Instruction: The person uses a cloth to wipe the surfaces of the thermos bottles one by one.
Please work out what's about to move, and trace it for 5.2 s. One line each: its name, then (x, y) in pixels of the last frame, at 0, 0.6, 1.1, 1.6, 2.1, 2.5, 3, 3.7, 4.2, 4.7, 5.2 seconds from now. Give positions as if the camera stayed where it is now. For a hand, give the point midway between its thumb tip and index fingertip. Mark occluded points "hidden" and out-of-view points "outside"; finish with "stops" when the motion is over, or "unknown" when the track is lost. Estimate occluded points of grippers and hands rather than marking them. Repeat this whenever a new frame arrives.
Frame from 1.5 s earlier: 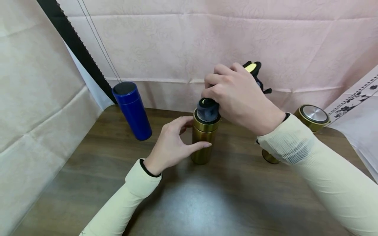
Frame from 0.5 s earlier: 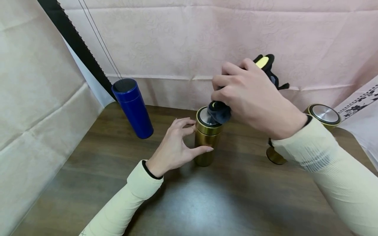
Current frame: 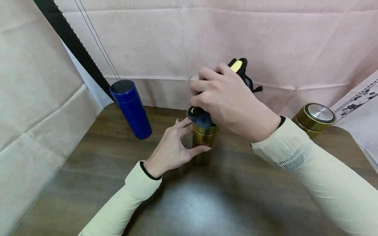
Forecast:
grey and yellow cloth: (206, 113) (214, 123) (213, 106) (207, 118) (224, 115) (205, 114) (225, 111) (211, 106) (236, 121) (250, 134) (242, 141)
right hand: (201, 102) (207, 111) (207, 98) (203, 104) (220, 103) (198, 100) (221, 100) (206, 95) (229, 111) (248, 116) (238, 121)

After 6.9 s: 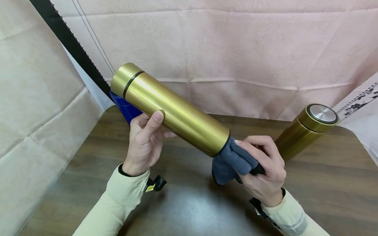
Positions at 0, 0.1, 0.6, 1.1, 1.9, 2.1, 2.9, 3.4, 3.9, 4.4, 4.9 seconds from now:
grey and yellow cloth: (234, 161) (234, 160) (227, 167) (234, 163) (235, 167) (235, 160) (233, 172) (231, 165) (230, 170) (230, 164) (230, 174)
left hand: (163, 112) (163, 111) (162, 110) (164, 110) (168, 110) (168, 111) (168, 109) (169, 113) (164, 111) (170, 116) (167, 114)
right hand: (233, 148) (233, 145) (221, 151) (231, 146) (227, 150) (230, 143) (226, 154) (223, 147) (225, 152) (225, 144) (221, 157)

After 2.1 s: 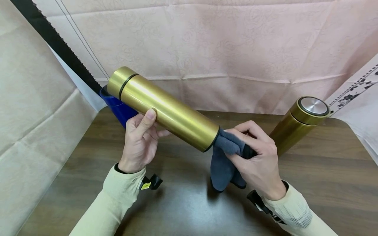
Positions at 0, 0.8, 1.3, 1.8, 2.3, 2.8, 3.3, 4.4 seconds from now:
gold thermos bottle: (164, 109) (163, 110) (163, 109) (159, 109) (163, 111) (159, 110) (160, 111) (143, 130)
grey and yellow cloth: (227, 157) (224, 169) (223, 162) (222, 167) (223, 161) (222, 172) (226, 164) (259, 150)
left hand: (157, 109) (157, 108) (158, 111) (153, 110) (159, 114) (156, 112) (155, 114) (146, 131)
right hand: (221, 140) (216, 151) (215, 144) (216, 150) (217, 141) (212, 154) (219, 145) (258, 126)

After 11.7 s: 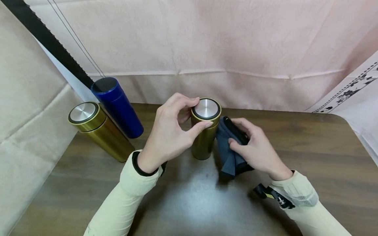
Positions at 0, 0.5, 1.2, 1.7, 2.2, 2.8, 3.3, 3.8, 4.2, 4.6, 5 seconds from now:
grey and yellow cloth: (230, 148) (224, 136) (225, 150) (229, 133) (226, 142) (223, 153) (220, 150) (216, 152) (223, 154) (222, 145) (222, 152)
right hand: (225, 130) (208, 116) (210, 131) (210, 111) unknown

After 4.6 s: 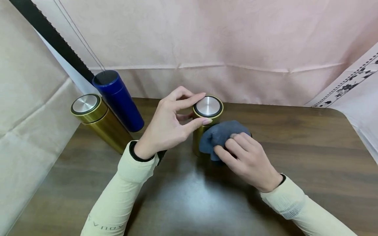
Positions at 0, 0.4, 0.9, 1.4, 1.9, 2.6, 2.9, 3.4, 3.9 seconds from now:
grey and yellow cloth: (222, 137) (222, 145) (223, 154) (223, 139) (214, 155) (226, 142) (217, 146) (212, 159) (224, 164)
right hand: (218, 147) (200, 160) (199, 167) (195, 146) (182, 157) (187, 146) (180, 147) (181, 163) (217, 164)

